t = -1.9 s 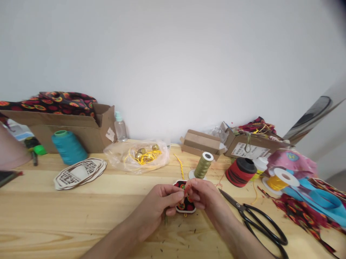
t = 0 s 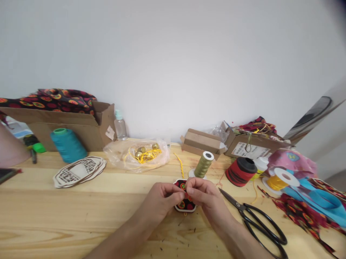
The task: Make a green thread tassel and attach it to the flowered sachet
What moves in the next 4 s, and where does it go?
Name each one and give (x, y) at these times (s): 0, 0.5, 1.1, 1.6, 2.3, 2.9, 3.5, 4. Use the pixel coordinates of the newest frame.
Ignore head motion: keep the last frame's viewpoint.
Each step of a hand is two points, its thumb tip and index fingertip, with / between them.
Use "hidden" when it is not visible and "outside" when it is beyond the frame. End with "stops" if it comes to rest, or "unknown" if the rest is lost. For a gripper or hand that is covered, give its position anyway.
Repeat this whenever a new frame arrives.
short red string: (185, 192) (183, 187) (184, 190) (185, 181) (185, 185) (181, 181) (183, 183) (186, 181)
left hand: (188, 193)/(186, 201) (186, 187)/(181, 202) (188, 191)/(186, 200) (179, 182)/(171, 196) (184, 186)/(181, 195) (182, 180)/(181, 193) (180, 184)/(176, 195) (179, 181)/(183, 190)
right hand: (187, 189)/(189, 194) (188, 183)/(189, 191) (187, 186)/(188, 194) (197, 175)/(194, 184) (186, 181)/(186, 189) (186, 179)/(182, 186) (189, 179)/(186, 187) (196, 175)/(187, 187)

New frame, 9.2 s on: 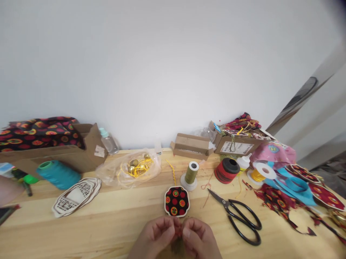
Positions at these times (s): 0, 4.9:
green thread tassel: (178, 245) (219, 243)
right hand: (185, 228)/(186, 239) (225, 214)/(220, 209)

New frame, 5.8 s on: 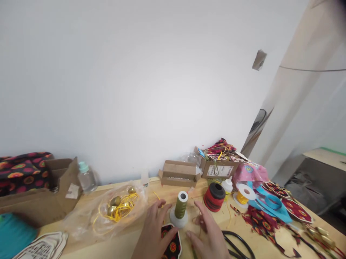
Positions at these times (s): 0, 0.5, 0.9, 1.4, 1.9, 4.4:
olive green thread spool: (181, 207) (181, 204) (192, 203) (208, 201) (212, 200) (199, 187)
left hand: (172, 225)/(171, 207) (180, 198)/(174, 180) (180, 199)/(183, 204) (194, 200)/(197, 211) (198, 209)/(193, 227) (114, 210)/(125, 210)
right hand: (192, 230)/(195, 203) (188, 218)/(179, 210) unknown

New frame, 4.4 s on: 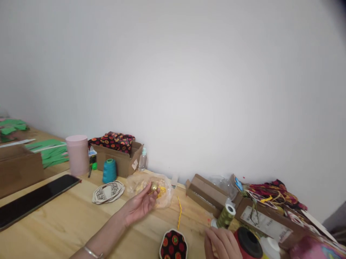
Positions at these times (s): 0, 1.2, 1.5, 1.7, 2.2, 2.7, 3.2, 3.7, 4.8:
round gold bell: (155, 187) (161, 224) (163, 224) (163, 228) (160, 230) (160, 230) (160, 230) (160, 230) (163, 230)
left hand: (152, 185)/(158, 189) (161, 231)/(167, 224) (158, 230)/(166, 214) (158, 231)/(165, 216) (150, 206)/(157, 197) (146, 211)/(147, 216) (147, 206)/(148, 211) (147, 206)/(150, 208) (163, 235)/(166, 234)

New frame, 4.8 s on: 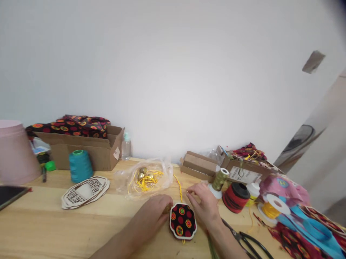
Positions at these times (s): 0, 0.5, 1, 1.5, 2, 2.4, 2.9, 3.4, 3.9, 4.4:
round gold bell: (168, 209) (157, 203) (162, 206) stops
left hand: (169, 212)/(172, 210) (162, 205)/(165, 198) (148, 188)/(147, 188) (140, 186)/(142, 182) (143, 173)/(147, 173) (141, 177)/(145, 178) (146, 177)/(148, 179) (140, 178)/(147, 180) (147, 174)/(146, 179) (149, 177)/(153, 178)
right hand: (189, 190)/(188, 192) (185, 211)/(183, 211) (188, 195)/(184, 198) (187, 194)/(183, 198) (188, 194)/(183, 199) (187, 195)/(183, 201) stops

